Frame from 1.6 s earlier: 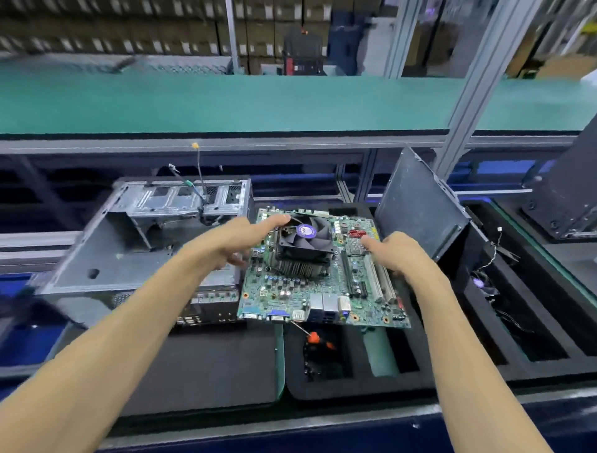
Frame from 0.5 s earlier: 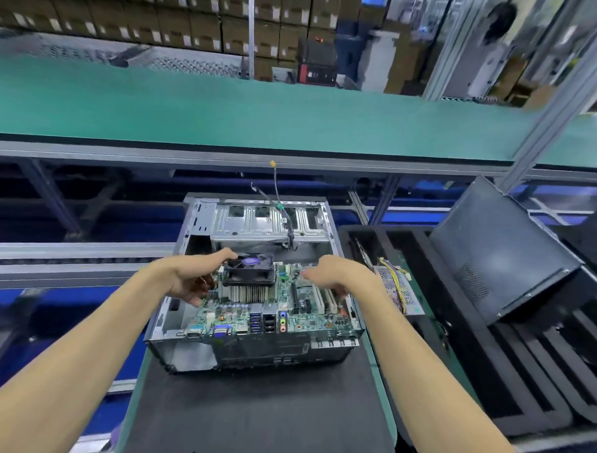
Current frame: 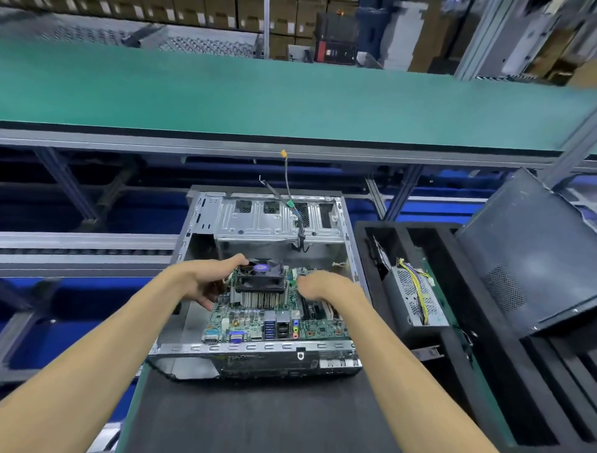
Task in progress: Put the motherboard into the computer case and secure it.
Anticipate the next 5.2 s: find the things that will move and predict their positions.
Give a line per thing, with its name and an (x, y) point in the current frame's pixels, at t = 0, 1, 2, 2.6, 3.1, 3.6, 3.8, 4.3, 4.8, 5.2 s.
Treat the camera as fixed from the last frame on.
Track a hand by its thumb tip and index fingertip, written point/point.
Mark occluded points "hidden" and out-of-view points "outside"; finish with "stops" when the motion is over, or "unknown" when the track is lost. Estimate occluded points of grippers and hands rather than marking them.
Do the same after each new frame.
green motherboard with CPU fan: (275, 304) (284, 293) (282, 286) (286, 280) (286, 286) stops
black cable with white tag: hidden (241, 340) (241, 340) (242, 324) (241, 329) (236, 324) (235, 318) (240, 317) (246, 317) (236, 317)
left hand: (251, 261)/(238, 276) (261, 261)/(244, 271) (251, 255)/(225, 274) (240, 313)/(239, 318) (265, 325)/(268, 310) (273, 301)/(278, 296) (264, 288)/(270, 290) (262, 290)/(269, 288) (263, 295)/(269, 299) (258, 283)/(265, 285)
right hand: (313, 282)/(313, 275) (302, 269)/(322, 270) (285, 311)/(282, 304) (286, 302)/(286, 294) (285, 315)/(287, 302) (285, 319)/(287, 304) stops

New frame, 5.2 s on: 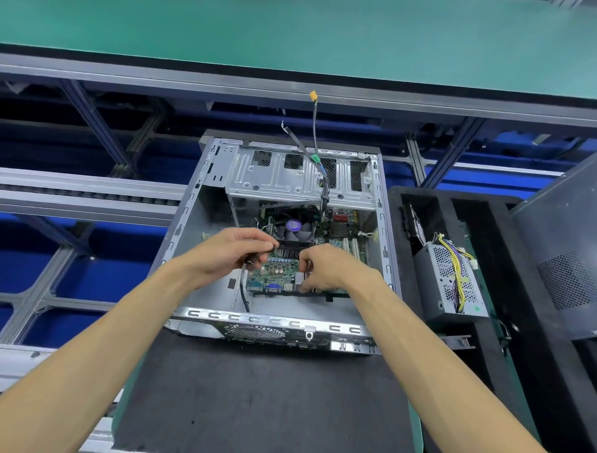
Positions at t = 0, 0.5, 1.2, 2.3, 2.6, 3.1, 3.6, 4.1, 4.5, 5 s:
black cable with white tag: (243, 283) (231, 288) (244, 287) (236, 293) (238, 294) stops
left hand: (270, 248)/(278, 250) (261, 272)/(260, 268) (277, 268)/(279, 261) (264, 272)/(261, 272) stops
right hand: (301, 291)/(303, 275) (302, 289)/(304, 274) (283, 260)/(284, 271) (298, 290)/(299, 271) (304, 286)/(299, 271) stops

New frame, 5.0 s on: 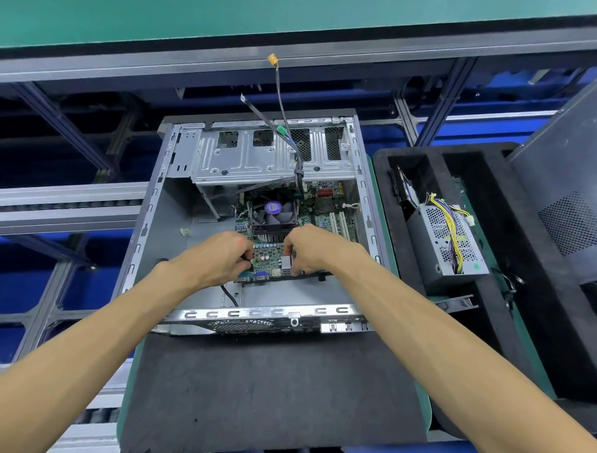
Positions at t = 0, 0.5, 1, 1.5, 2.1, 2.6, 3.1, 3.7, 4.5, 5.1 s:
green motherboard with CPU fan: (288, 235) (288, 236) (290, 234) (291, 239) (291, 237) (290, 244) (291, 256) (294, 258) (293, 264) (293, 265)
black cable with white tag: (224, 289) (222, 288) (219, 290) (216, 276) stops
left hand: (247, 259)/(243, 260) (250, 263)/(245, 264) (246, 266)/(244, 267) (238, 231)/(225, 240) (240, 253)/(232, 242) (231, 245)/(233, 244) (228, 273)/(229, 266) (238, 257)/(231, 261) (221, 250)/(230, 253) (230, 244)/(239, 252)
right hand: (294, 270)/(287, 254) (295, 270)/(291, 258) (300, 270)/(294, 260) (287, 233)/(318, 198) (277, 238)/(297, 209) (276, 252)/(290, 218) (276, 264)/(290, 213) (269, 267)/(284, 217) (254, 249)/(279, 227) (256, 260)/(278, 239)

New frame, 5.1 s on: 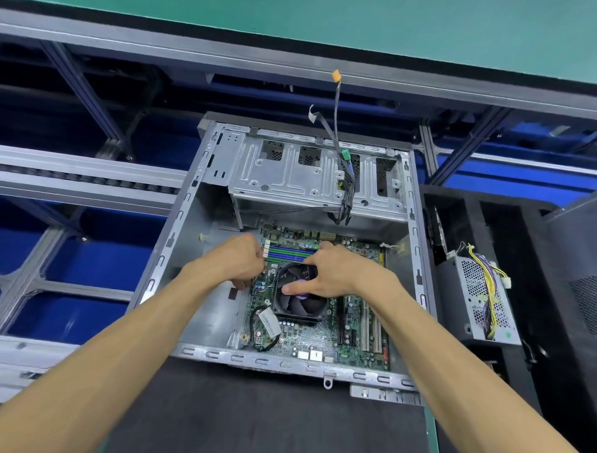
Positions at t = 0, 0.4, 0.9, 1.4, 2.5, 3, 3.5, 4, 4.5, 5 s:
orange and black screwdriver: hidden hidden hidden hidden (493, 450) (478, 413) outside outside outside outside
left hand: (252, 261)/(259, 270) (243, 256)/(265, 243) (269, 245)/(278, 235) (263, 247)/(277, 228) (495, 427)/outside (476, 427)/(500, 452) (473, 416)/(479, 407) (463, 410)/(461, 402) (464, 410)/(466, 409) (515, 410)/(521, 410)
right hand: (282, 289)/(302, 263) (282, 283)/(305, 265) (288, 258)/(311, 278) (301, 253)/(308, 254) (524, 425)/(508, 416) (469, 412)/(465, 398) (596, 442)/(582, 412) outside/(582, 439) (568, 448)/(558, 431) (578, 431)/(573, 413)

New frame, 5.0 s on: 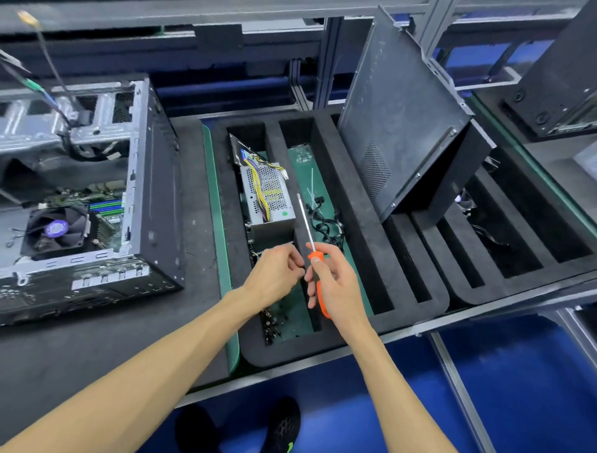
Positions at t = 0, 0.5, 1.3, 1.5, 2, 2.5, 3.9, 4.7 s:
orange and black screwdriver: (316, 258) (213, 219) outside outside outside outside outside outside
left hand: (298, 270)/(301, 268) (164, 177)/(168, 176) outside outside outside outside outside (31, 255)/(40, 250)
right hand: (313, 259)/(304, 246) (215, 222)/(203, 215) (1, 201)/outside outside outside outside outside outside

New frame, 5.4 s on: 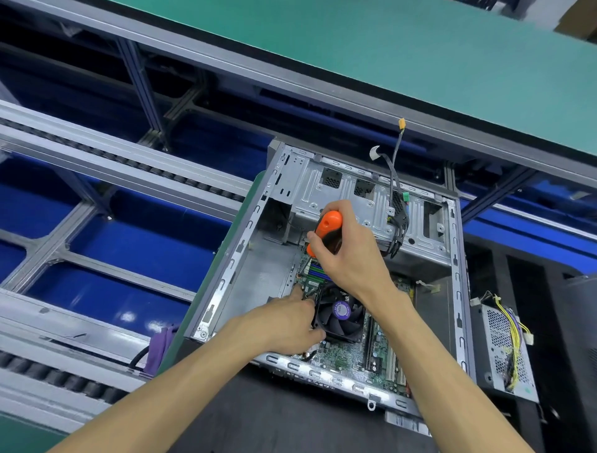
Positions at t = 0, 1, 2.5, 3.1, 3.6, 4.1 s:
left hand: (324, 329)/(310, 303) (288, 240)/(295, 249) (343, 238)/(317, 212) (312, 242)/(333, 247) (331, 244)/(341, 229) (340, 244)/(331, 218)
right hand: (308, 235)/(323, 219) (297, 236)/(327, 229) (304, 252)/(311, 245) (314, 257)/(316, 251) (312, 255)/(321, 244) (306, 256)/(323, 240)

